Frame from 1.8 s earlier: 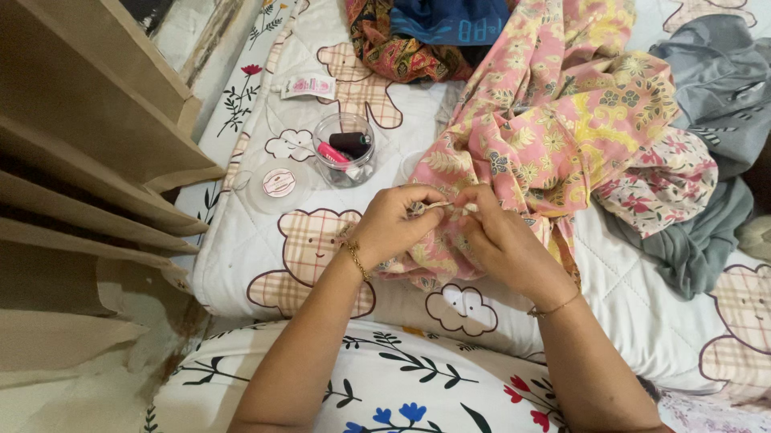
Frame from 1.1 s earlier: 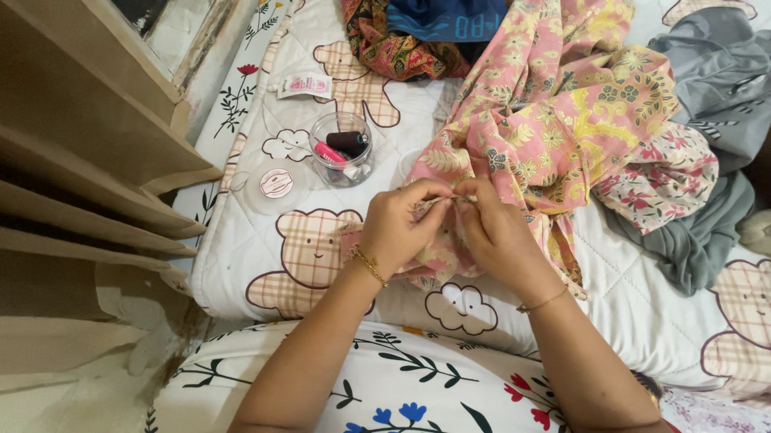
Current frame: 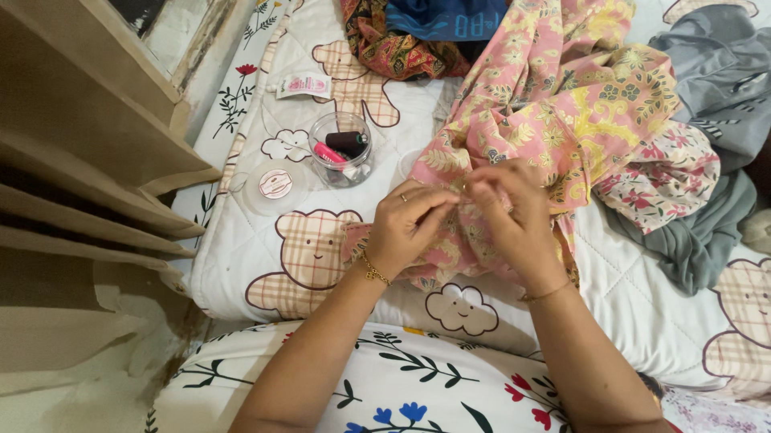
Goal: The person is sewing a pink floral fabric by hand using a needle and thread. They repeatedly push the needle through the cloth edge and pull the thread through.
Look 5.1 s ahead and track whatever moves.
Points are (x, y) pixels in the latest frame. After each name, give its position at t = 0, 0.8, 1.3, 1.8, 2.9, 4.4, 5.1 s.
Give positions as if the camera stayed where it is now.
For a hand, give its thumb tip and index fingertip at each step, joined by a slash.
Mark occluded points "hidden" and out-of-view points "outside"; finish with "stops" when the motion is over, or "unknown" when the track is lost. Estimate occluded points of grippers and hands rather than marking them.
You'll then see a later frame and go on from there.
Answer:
sewing needle with thread: (464, 188) (685, 139) (746, 145) hidden (471, 209) (454, 203) hidden
left hand: (449, 205)/(453, 195) (448, 210)/(451, 186) (447, 215)/(450, 189) (449, 218)/(454, 191) (450, 225)/(456, 215) (444, 207)/(448, 190) (438, 202)/(438, 179)
right hand: (476, 188)/(473, 178) (724, 140)/(716, 142) outside/(755, 150) (754, 142)/(751, 135) (483, 208)/(478, 192) (468, 213)/(463, 198) (732, 237)/(727, 227)

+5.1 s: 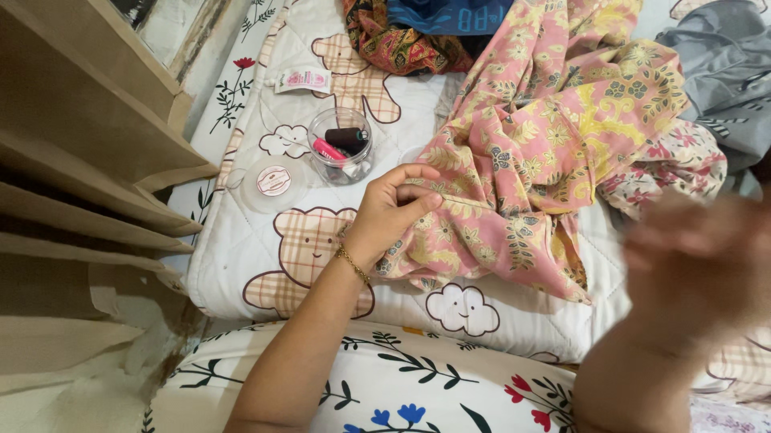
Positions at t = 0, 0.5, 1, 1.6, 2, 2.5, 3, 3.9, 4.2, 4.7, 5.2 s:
sewing needle with thread: hidden hidden hidden (480, 226) (472, 236) (482, 205) (463, 209) (473, 207) (471, 208) (469, 204) (681, 133)
left hand: (437, 200)/(437, 177) (436, 201)/(435, 178) (444, 234)/(457, 222) (457, 244)/(466, 219) (457, 238)/(469, 218) (458, 220)/(460, 210) (453, 216)/(459, 209) (458, 218)/(463, 204) (455, 216)/(460, 206) (455, 215)/(455, 210) (452, 219)/(454, 204)

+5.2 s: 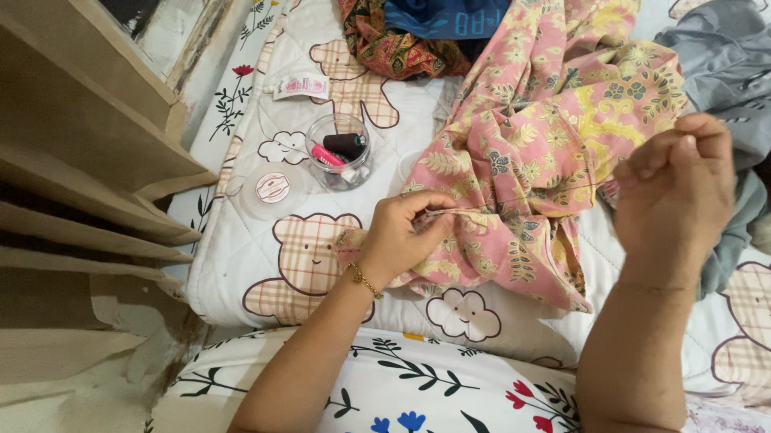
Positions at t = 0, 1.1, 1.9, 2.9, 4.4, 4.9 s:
sewing needle with thread: (677, 130) hidden (515, 198) hidden (471, 219) (468, 224)
left hand: (450, 219)/(451, 204) (454, 240)/(458, 229) (460, 227)/(456, 221) (466, 255)/(465, 246) (451, 229)/(450, 220) (449, 226)/(455, 224)
right hand: (681, 141)/(680, 141) (612, 153)/(601, 125) (524, 208)/(513, 198) (484, 215)/(477, 208) (487, 218)/(478, 216) (484, 226)/(474, 225)

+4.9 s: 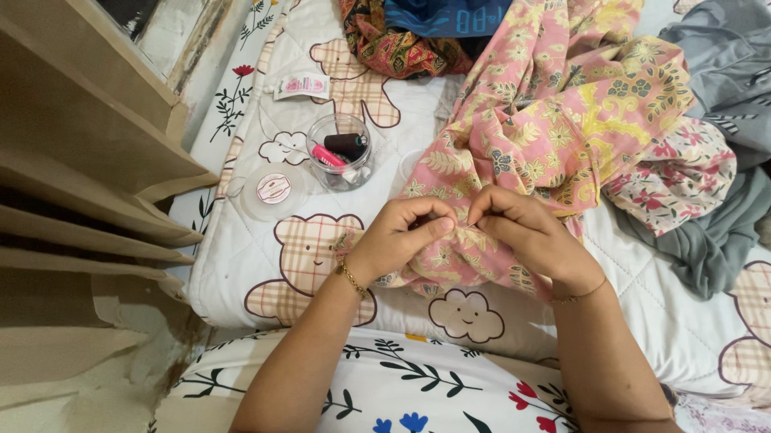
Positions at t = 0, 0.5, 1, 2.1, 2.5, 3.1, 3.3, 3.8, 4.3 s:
sewing needle with thread: (467, 225) (460, 224) (456, 212) hidden hidden (486, 231) (489, 209) (469, 204) (458, 206)
left hand: (449, 227)/(454, 225) (449, 222)/(456, 223) (448, 216)/(455, 215) (440, 205)/(441, 209) (447, 228)/(446, 218) (456, 234)/(452, 219) (457, 233)/(458, 219) (443, 217)/(449, 208) (447, 216)/(452, 207)
right hand: (484, 226)/(474, 226) (476, 228)/(468, 228) (465, 233)/(460, 211) (533, 383)/(521, 374) (555, 263)/(543, 249) (493, 241)/(499, 233) (497, 221)/(496, 211) (496, 227)/(475, 196) (473, 227)/(460, 195)

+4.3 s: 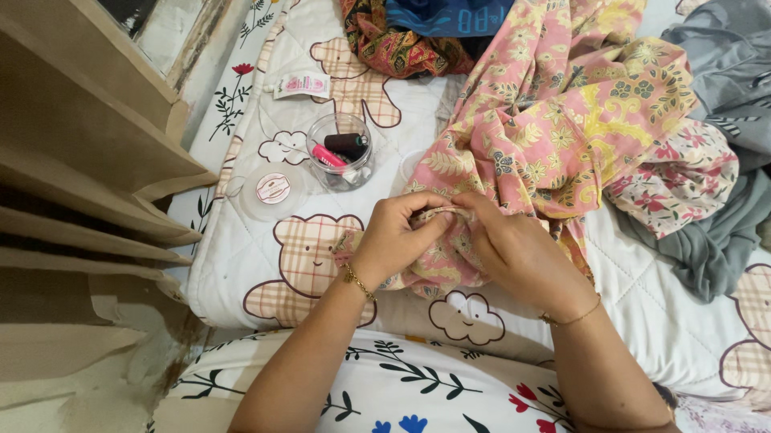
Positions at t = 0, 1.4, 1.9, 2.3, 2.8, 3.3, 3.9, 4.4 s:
sewing needle with thread: (459, 208) (466, 215) (591, 155) (710, 133) (749, 141) hidden hidden hidden
left hand: (448, 218)/(453, 209) (457, 219)/(456, 213) (452, 218)/(453, 204) (451, 220)/(454, 210) (453, 224)/(455, 215) (459, 240)/(456, 224) (460, 236)/(459, 213) (456, 240)/(474, 235)
right hand: (475, 229)/(461, 197) (474, 214)/(468, 210) (639, 137)/(634, 144) (742, 143)/(726, 144) (768, 151)/(739, 148) (549, 192)/(540, 183) (522, 251)/(523, 244) (528, 228)/(520, 233)

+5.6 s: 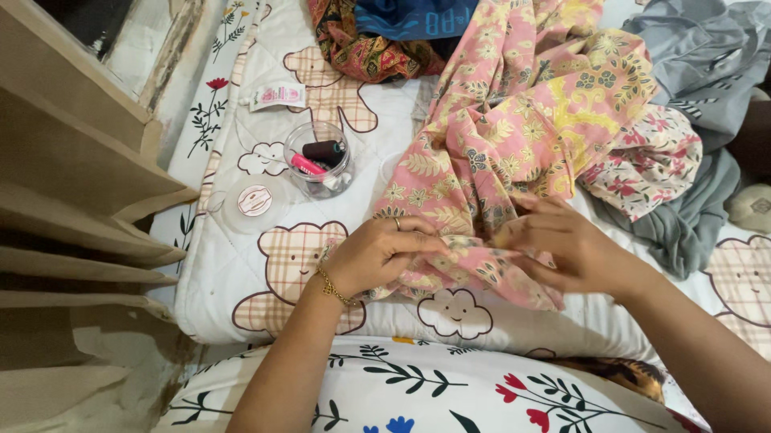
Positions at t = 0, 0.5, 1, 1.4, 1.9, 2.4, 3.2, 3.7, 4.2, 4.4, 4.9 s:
sewing needle with thread: (506, 253) (474, 257) (483, 255) (480, 248) (476, 241) (458, 242) (454, 246) (455, 250) (454, 245) (448, 234) (552, 242)
left hand: (412, 254)/(446, 249) (434, 262)/(446, 257) (446, 256)/(445, 230) (448, 259)/(442, 251) (446, 249)/(443, 242) (444, 251)/(444, 244) (441, 251)/(442, 257) (445, 250)/(448, 251) (448, 249)/(455, 248) (444, 240)/(451, 240) (421, 224)/(425, 224)
right hand: (515, 266)/(509, 254) (481, 268)/(475, 258) (497, 263)/(495, 257) (489, 288)/(480, 258) (492, 255)/(483, 235) (471, 240)/(457, 218) (464, 257)/(458, 249) (468, 261)/(470, 262) (456, 265)/(458, 237) (455, 249)/(455, 231) (654, 252)/(642, 233)

